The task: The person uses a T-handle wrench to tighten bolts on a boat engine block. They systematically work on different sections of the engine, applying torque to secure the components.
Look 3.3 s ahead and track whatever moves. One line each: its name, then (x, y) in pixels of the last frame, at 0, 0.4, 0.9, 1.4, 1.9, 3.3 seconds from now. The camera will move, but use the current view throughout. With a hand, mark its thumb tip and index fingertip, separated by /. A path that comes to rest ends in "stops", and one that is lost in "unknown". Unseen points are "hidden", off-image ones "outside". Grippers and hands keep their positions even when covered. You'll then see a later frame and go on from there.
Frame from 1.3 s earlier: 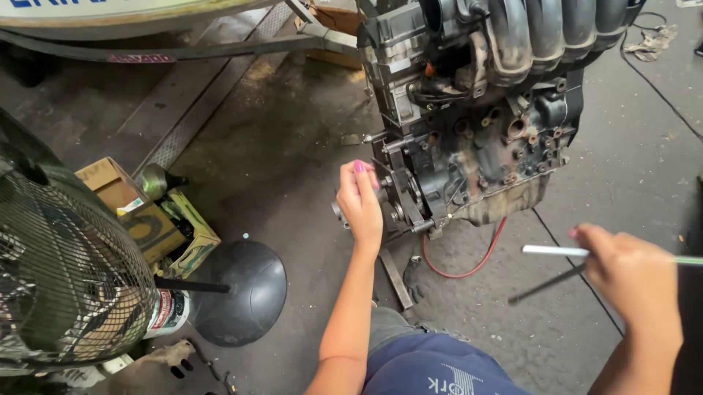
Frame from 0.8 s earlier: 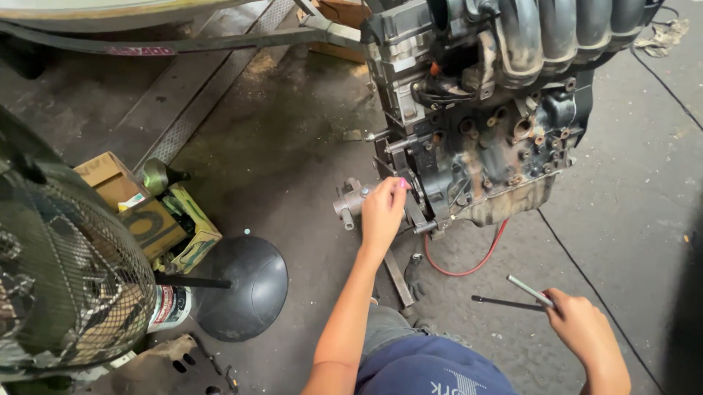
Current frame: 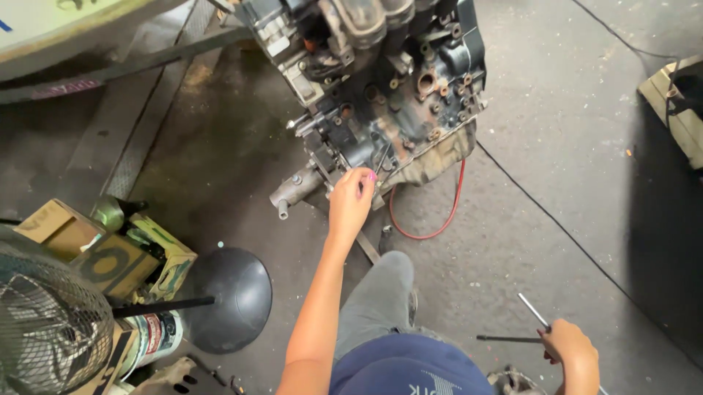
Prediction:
metal T-handle wrench: (525, 340) (537, 280) (582, 188) (611, 103) (660, 63) (593, 71)
left hand: (369, 179)/(375, 182) (416, 172)/(423, 174) (482, 97)/(478, 87) (489, 6)/outside outside (561, 117)/(547, 115)
right hand: (542, 331)/(545, 357) (570, 297)/(560, 301) (625, 163)/(614, 187) (647, 79)/(641, 98) (684, 41)/outside (605, 22)/(606, 44)

